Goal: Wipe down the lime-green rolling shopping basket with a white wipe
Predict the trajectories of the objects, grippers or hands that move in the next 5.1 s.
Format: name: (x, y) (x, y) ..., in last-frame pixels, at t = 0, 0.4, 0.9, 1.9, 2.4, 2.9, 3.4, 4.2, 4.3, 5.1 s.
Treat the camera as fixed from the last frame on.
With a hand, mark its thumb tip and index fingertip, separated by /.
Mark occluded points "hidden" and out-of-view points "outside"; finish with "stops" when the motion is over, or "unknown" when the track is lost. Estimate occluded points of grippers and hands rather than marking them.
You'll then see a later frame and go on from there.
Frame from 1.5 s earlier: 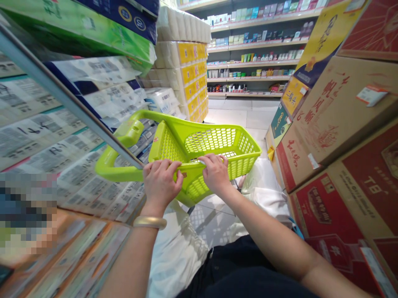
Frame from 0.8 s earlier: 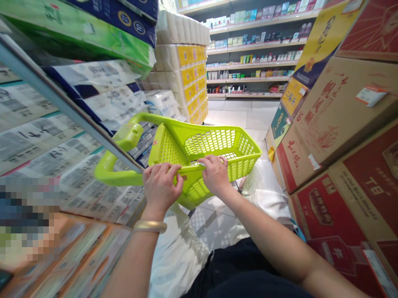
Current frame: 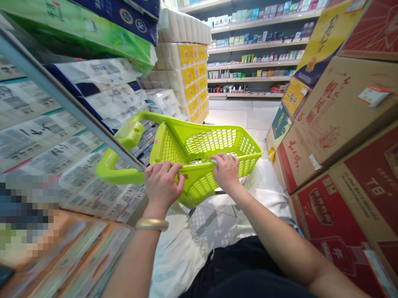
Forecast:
lime-green rolling shopping basket: (194, 158) (194, 158) (194, 157) (191, 151) (190, 151) (186, 153) stops
white wipe: (214, 161) (198, 164) (201, 163) (208, 160) (222, 160) (226, 165) (215, 167) (227, 169) (229, 169) (216, 170)
left hand: (179, 172)/(182, 168) (178, 173)/(181, 168) (179, 171)/(182, 167) (196, 178)/(199, 159) (192, 175)/(195, 160) (185, 174)/(188, 162) (199, 183)/(203, 164) (202, 183)/(207, 165) stops
right hand: (215, 166)/(208, 160) (204, 170)/(195, 162) (195, 170)/(187, 163) (211, 165)/(205, 158) (223, 165)/(217, 158) (227, 170)/(220, 163) (220, 173)/(212, 163) (231, 176)/(223, 166) (232, 177)/(225, 167) (221, 178)/(214, 167)

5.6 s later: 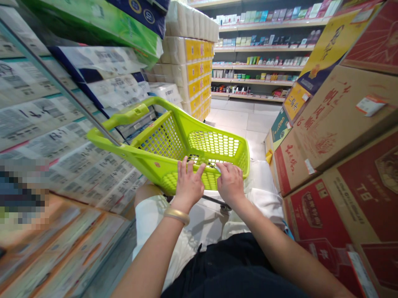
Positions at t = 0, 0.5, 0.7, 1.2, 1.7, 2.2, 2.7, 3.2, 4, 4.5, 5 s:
white wipe: (218, 168) (216, 168) (221, 169) (223, 170) (214, 170) (214, 170) (222, 173) (227, 174) (225, 172) (230, 174) (217, 171)
right hand: (222, 176)/(215, 164) (220, 177)/(213, 164) (223, 177)/(217, 164) (226, 179)/(219, 166) (220, 179)/(213, 167) (220, 179)/(213, 166) (225, 180)/(219, 168) (230, 181)/(223, 170) (229, 180)/(221, 169) (233, 181)/(225, 172) (221, 178)/(215, 168)

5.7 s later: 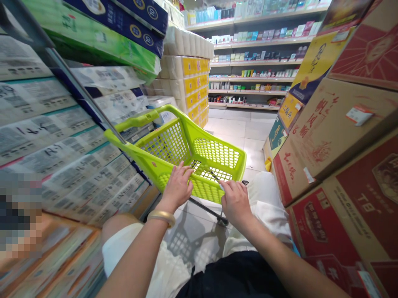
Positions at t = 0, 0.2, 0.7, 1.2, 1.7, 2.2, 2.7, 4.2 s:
lime-green rolling shopping basket: (185, 155) (186, 154) (188, 157) (189, 159) (192, 154) stops
white wipe: (222, 187) (217, 187) (212, 197) (215, 200) (192, 197) (212, 193) (220, 189) (212, 191)
left hand: (189, 182)/(194, 171) (195, 185)/(198, 170) (200, 191)/(200, 186) (192, 196)/(195, 190) (186, 187)/(188, 178) (186, 191)/(190, 180) (184, 192)/(188, 181) (194, 198)/(194, 186)
right hand: (226, 194)/(218, 183) (222, 196)/(214, 183) (217, 202)/(206, 192) (219, 202)/(210, 198) (198, 200)/(191, 194) (214, 197)/(206, 191) (223, 194)/(215, 187) (213, 196)/(206, 189)

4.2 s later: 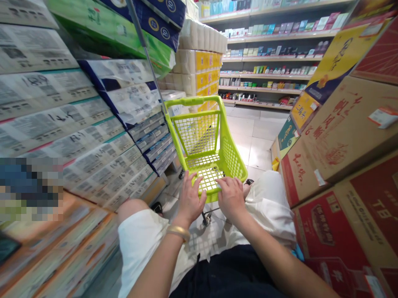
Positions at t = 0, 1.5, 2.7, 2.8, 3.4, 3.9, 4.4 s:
white wipe: (220, 185) (207, 190) (231, 182) (219, 185) (228, 182) (226, 184) (207, 191)
left hand: (202, 190)/(203, 178) (198, 196)/(202, 188) (197, 197)/(201, 190) stops
right hand: (220, 190)/(213, 182) (212, 196)/(205, 186) (233, 187)/(225, 180) (221, 191)/(214, 184) (231, 188)/(223, 180) (230, 189)/(221, 183) (211, 197)/(203, 189)

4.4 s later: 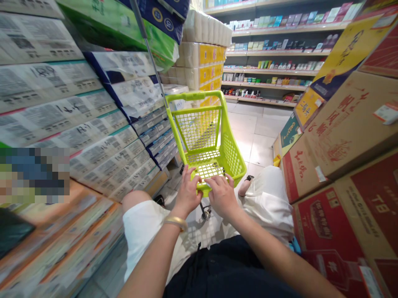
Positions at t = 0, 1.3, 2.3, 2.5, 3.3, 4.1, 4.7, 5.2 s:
white wipe: (208, 184) (217, 181) (226, 180) (234, 176) (223, 179) (213, 183) (227, 177) (224, 180)
right hand: (212, 190)/(204, 182) (222, 187)/(214, 179) (231, 184)/(222, 178) (237, 181)/(229, 175) (227, 185)/(219, 177) (218, 189)/(210, 181) (230, 183)/(223, 176) (227, 184)/(219, 179)

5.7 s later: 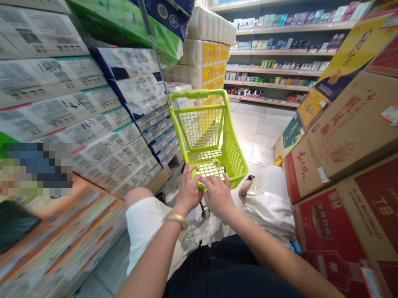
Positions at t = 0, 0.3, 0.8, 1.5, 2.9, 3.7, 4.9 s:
white wipe: (203, 184) (232, 178) (209, 183) (223, 183) (206, 190) (213, 182) (216, 172)
left hand: (199, 188)/(203, 181) (198, 189)/(202, 183) (196, 188)/(201, 183) (190, 190)/(195, 184) (192, 186)/(195, 187) (197, 187)/(200, 192) (194, 187)/(195, 194)
right hand: (208, 190)/(200, 181) (234, 183)/(225, 177) (213, 188)/(204, 183) (226, 187)/(218, 182) (212, 191)/(203, 188) (212, 182)/(207, 181) (211, 171)/(209, 173)

